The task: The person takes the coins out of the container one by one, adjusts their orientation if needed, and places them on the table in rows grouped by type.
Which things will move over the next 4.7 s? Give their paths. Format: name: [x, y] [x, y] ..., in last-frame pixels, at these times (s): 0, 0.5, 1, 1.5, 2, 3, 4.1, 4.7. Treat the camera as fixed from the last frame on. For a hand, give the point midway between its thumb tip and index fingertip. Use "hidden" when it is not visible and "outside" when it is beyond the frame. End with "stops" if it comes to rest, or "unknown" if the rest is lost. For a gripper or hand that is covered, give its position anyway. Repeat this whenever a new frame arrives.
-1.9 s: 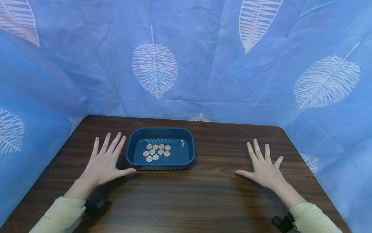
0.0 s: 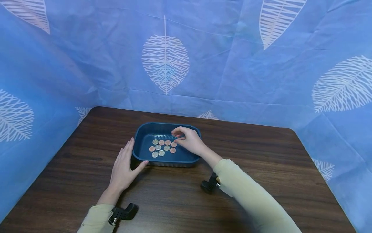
copper coin: [174, 144] [174, 144] [174, 145] [175, 146] [173, 143] [200, 138] [208, 146] [209, 145]
right hand: [178, 137] [175, 141] [177, 143] [177, 146] [176, 141] [204, 136] [211, 144] [212, 144]

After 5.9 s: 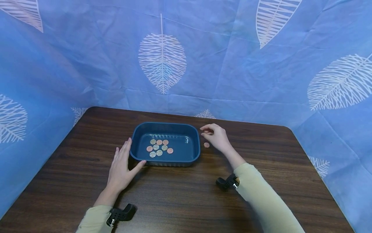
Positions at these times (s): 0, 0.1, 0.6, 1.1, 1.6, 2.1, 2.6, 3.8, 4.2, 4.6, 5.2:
copper coin: [170, 151] [170, 151] [170, 151] [170, 151] [170, 151] [171, 151] [171, 151] [194, 135] [206, 137] [206, 139] [213, 143]
right hand: [205, 132] [202, 132] [183, 136] [172, 146] [172, 150] [174, 151] [174, 151] [199, 133] [210, 135] [212, 138] [218, 140]

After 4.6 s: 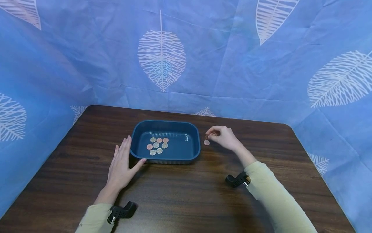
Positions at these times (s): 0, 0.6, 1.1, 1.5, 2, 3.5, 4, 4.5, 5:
copper coin: [206, 137] [213, 140] [216, 145] stops
right hand: [212, 135] [218, 137] [222, 141] [219, 141] [219, 141] [169, 144] [169, 147] [170, 145] [174, 140]

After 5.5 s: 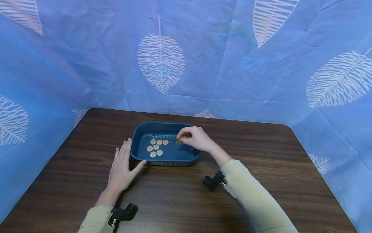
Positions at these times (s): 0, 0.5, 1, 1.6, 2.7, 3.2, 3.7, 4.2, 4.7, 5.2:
silver coin: [179, 142] [198, 139] [208, 147] [208, 153] stops
right hand: [183, 139] [203, 136] [213, 143] [213, 150] [212, 152] [206, 137] [181, 136] [165, 144] [163, 151] [164, 154]

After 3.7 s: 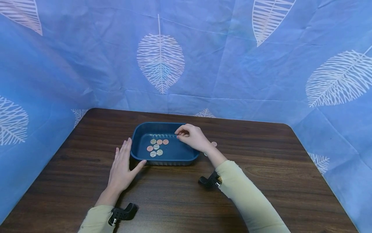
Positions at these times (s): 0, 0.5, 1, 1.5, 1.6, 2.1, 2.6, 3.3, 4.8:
silver coin: [160, 152] [160, 152] [160, 152] [160, 153] [161, 153] [161, 153] [163, 149] [188, 142] [215, 153]
right hand: [181, 136] [165, 143] [163, 151] [163, 153] [164, 154] [165, 153] [167, 147] [192, 139] [219, 150]

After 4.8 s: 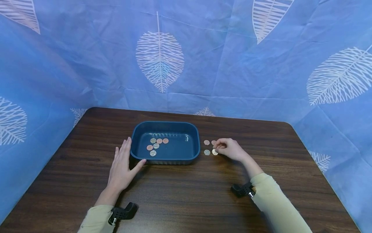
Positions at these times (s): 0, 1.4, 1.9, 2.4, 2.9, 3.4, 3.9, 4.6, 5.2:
silver coin: [153, 153] [153, 153] [153, 153] [153, 153] [153, 153] [153, 153] [153, 154] [155, 154] [159, 147]
right hand: [219, 149] [217, 143] [193, 135] [165, 143] [155, 152] [156, 155] [157, 155] [159, 153] [164, 146]

